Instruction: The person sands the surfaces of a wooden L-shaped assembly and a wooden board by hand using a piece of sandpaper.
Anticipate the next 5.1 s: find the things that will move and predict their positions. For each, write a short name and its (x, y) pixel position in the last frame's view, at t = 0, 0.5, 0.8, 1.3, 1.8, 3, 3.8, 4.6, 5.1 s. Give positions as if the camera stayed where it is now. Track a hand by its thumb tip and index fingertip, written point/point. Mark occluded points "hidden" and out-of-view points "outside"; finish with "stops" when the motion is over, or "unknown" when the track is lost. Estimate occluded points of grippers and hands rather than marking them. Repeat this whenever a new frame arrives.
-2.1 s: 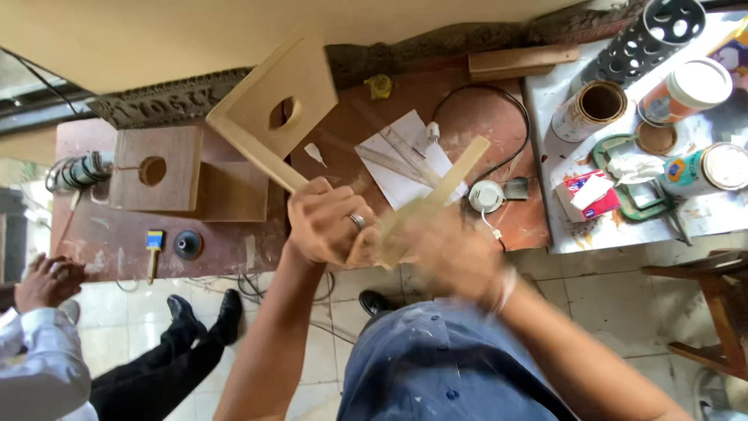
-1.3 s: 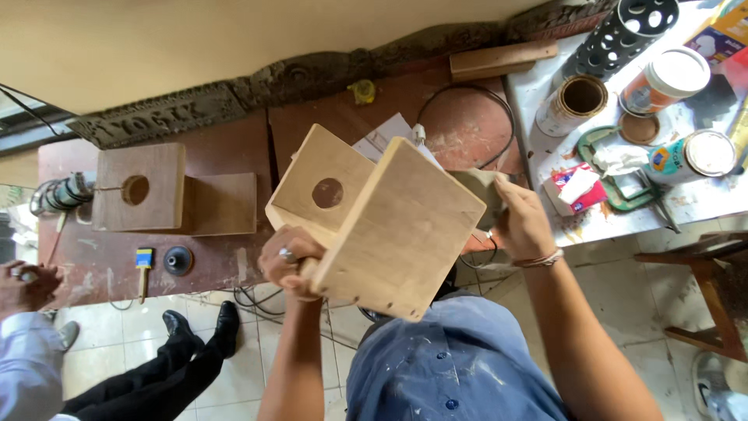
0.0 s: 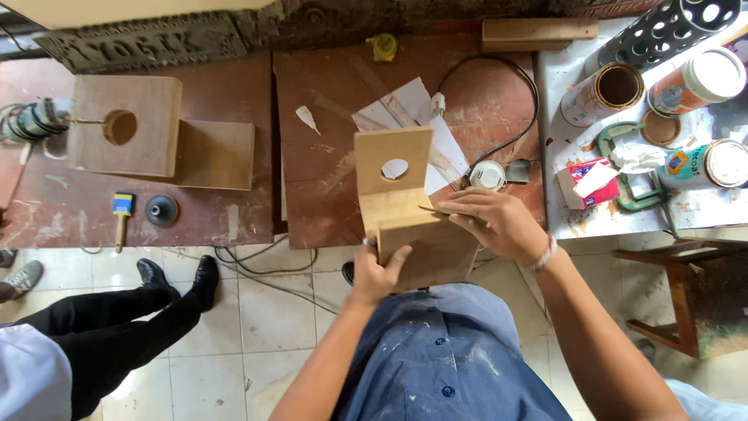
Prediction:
U-shaped wooden assembly with round hole: (409, 213) (418, 217) (420, 218) (421, 212) (415, 211) (418, 214) (425, 217) (433, 210) (429, 209)
piece of sandpaper: (450, 213) (492, 220) (497, 217) (452, 247) (487, 213) (405, 260) (511, 237) (482, 265) (497, 239)
left hand: (410, 248)/(395, 238) (452, 274)/(439, 255) (448, 279)/(448, 272) (454, 276)/(449, 261) (440, 270)/(438, 253) (445, 269)/(440, 254) (477, 285)/(474, 279) (473, 288)/(473, 288) (462, 282)/(470, 265)
right hand: (449, 221)/(437, 213) (497, 244)/(488, 228) (500, 256)/(485, 238) (465, 266)/(456, 251) (483, 251)/(476, 233) (431, 284)/(411, 271) (507, 273)/(489, 257) (508, 284)/(481, 268) (492, 264)/(483, 242)

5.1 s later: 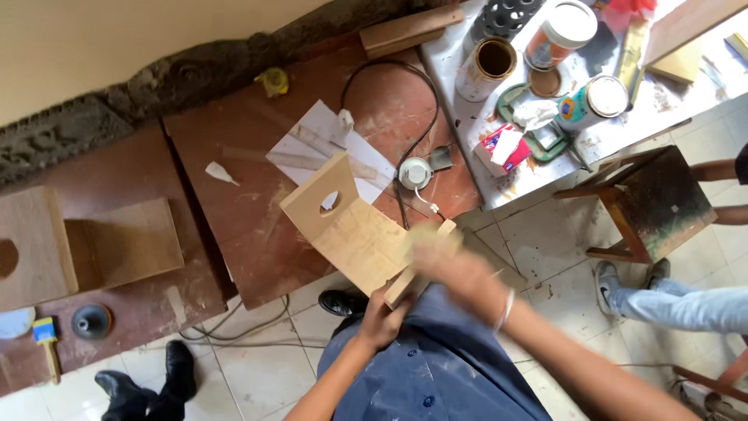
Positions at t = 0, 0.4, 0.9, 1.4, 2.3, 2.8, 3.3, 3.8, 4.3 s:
U-shaped wooden assembly with round hole: (360, 234) (355, 234) (354, 238) (358, 238) (345, 244) (347, 238) (353, 232) stops
piece of sandpaper: (428, 243) (417, 249) (429, 242) (415, 262) (422, 250) (424, 247) (435, 245) (434, 247) (435, 240)
left hand: (414, 293)/(417, 273) (416, 286)/(416, 290) (413, 290)/(416, 280) (413, 291)/(411, 270) stops
right hand: (433, 266)/(416, 252) (401, 290)/(393, 264) (442, 261)/(412, 240) (437, 276)/(408, 268) (443, 257)/(414, 248) (438, 260)/(416, 249) (444, 257)/(424, 241) (443, 259)/(424, 243) (445, 251)/(425, 238)

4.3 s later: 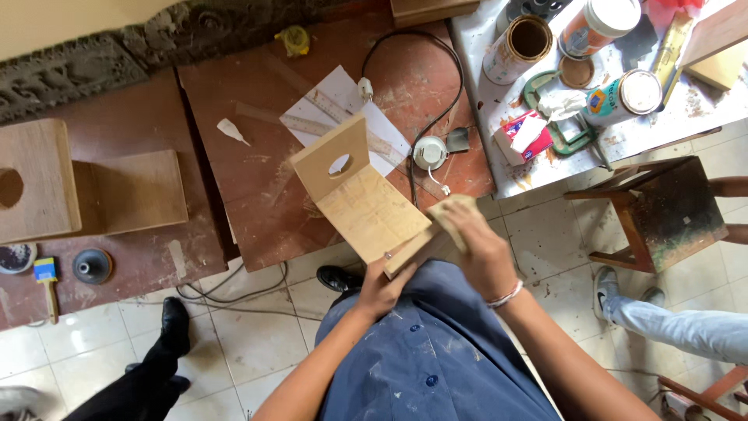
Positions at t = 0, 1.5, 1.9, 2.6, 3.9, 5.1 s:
piece of sandpaper: (451, 216) (384, 270) (455, 207) (459, 229) (425, 239) (468, 214)
left hand: (420, 263)/(420, 246) (412, 273)/(418, 258) (415, 264)/(415, 238) (408, 266)/(404, 243) (416, 261)/(415, 251) (405, 260)/(402, 240)
right hand: (460, 229)/(441, 213) (407, 282)/(373, 266) (471, 208)/(458, 205) (478, 250)/(464, 227) (436, 251)/(413, 235) (475, 220)/(461, 206)

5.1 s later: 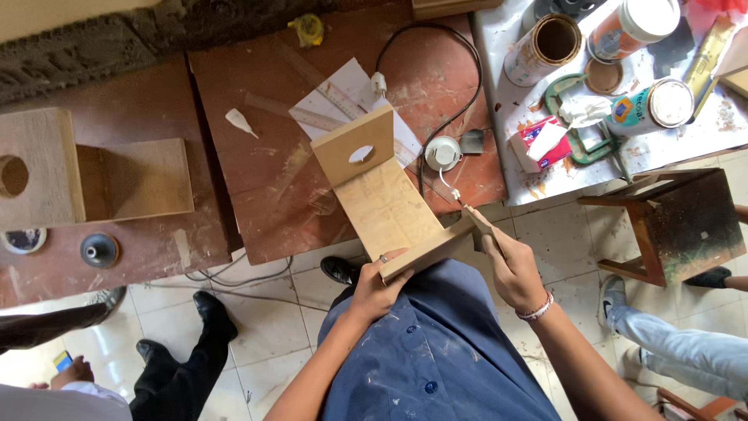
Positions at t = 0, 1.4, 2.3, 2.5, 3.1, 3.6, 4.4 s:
U-shaped wooden assembly with round hole: (388, 201) (383, 198) (382, 200) (377, 203) (381, 206) (373, 179) (382, 163)
piece of sandpaper: (479, 226) (396, 259) (384, 264) (448, 233) (539, 207) (453, 193) (455, 187)
left hand: (410, 267)/(409, 247) (413, 270)/(408, 262) (409, 274)/(393, 241) (407, 274)/(381, 230) (386, 260)/(371, 245) (356, 203)/(337, 198) (374, 188)/(355, 179)
right hand: (486, 232)/(472, 216) (388, 272)/(380, 257) (392, 281)/(379, 262) (445, 253)/(426, 239) (536, 207)/(539, 212) (427, 200)/(433, 206) (431, 201)/(428, 193)

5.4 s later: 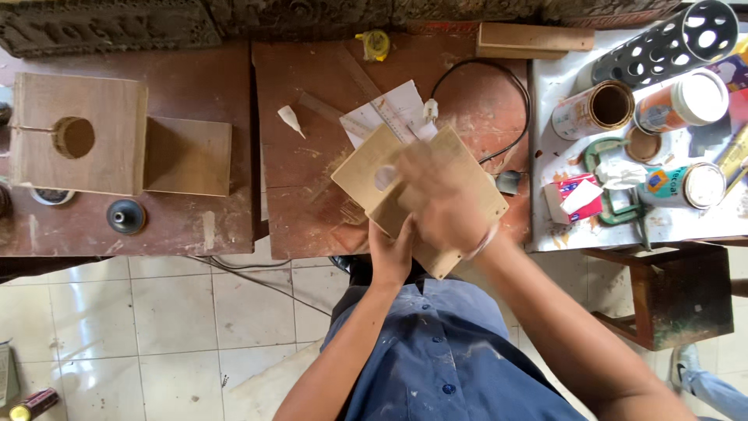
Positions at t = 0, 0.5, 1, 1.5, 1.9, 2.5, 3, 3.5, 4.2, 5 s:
U-shaped wooden assembly with round hole: (418, 199) (415, 198) (412, 199) (418, 196) (422, 200) (420, 197) (424, 211) (428, 206) (433, 207) (415, 202)
piece of sandpaper: (415, 164) (417, 127) (407, 122) (392, 145) (386, 203) (352, 224) (514, 106) (494, 182) (503, 180) (438, 169)
left hand: (416, 218)/(395, 197) (411, 218)/(384, 193) (400, 214)/(383, 209) (405, 216)/(392, 199) (403, 220)/(384, 197) (410, 220)/(384, 199) (416, 225)/(391, 201) (383, 210)/(387, 207) (422, 199)/(398, 185) (447, 237)/(433, 226)
right hand: (413, 189)/(403, 169) (400, 173)/(391, 149) (404, 180)/(383, 151) (397, 190)/(403, 169) (389, 191)/(373, 174) (373, 237)/(351, 214) (509, 130)/(498, 119) (505, 188)/(495, 212) (512, 182)/(500, 186) (437, 183)/(428, 168)

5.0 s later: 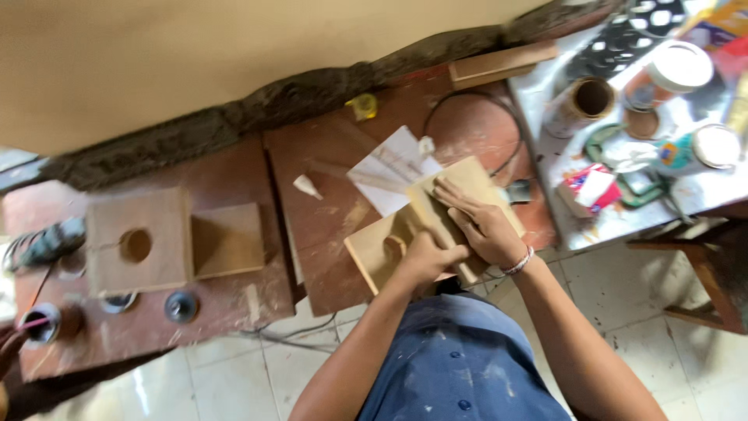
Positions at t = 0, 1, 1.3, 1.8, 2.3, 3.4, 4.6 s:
U-shaped wooden assembly with round hole: (435, 228) (434, 224) (432, 224) (434, 229) (448, 224) (440, 218) (413, 210)
piece of sandpaper: (446, 194) (472, 170) (464, 176) (466, 163) (503, 168) (477, 240) (490, 256)
left hand: (473, 254)/(457, 247) (461, 259)/(444, 247) (460, 256)/(441, 242) (461, 256)/(447, 248) (460, 250)/(439, 236) (441, 222)/(425, 229) (373, 214)/(360, 211)
right hand: (449, 206)/(438, 195) (476, 187)/(457, 168) (460, 197)/(436, 183) (463, 180)/(445, 167) (505, 164)/(487, 152) (497, 250)/(481, 231) (496, 245)/(495, 238)

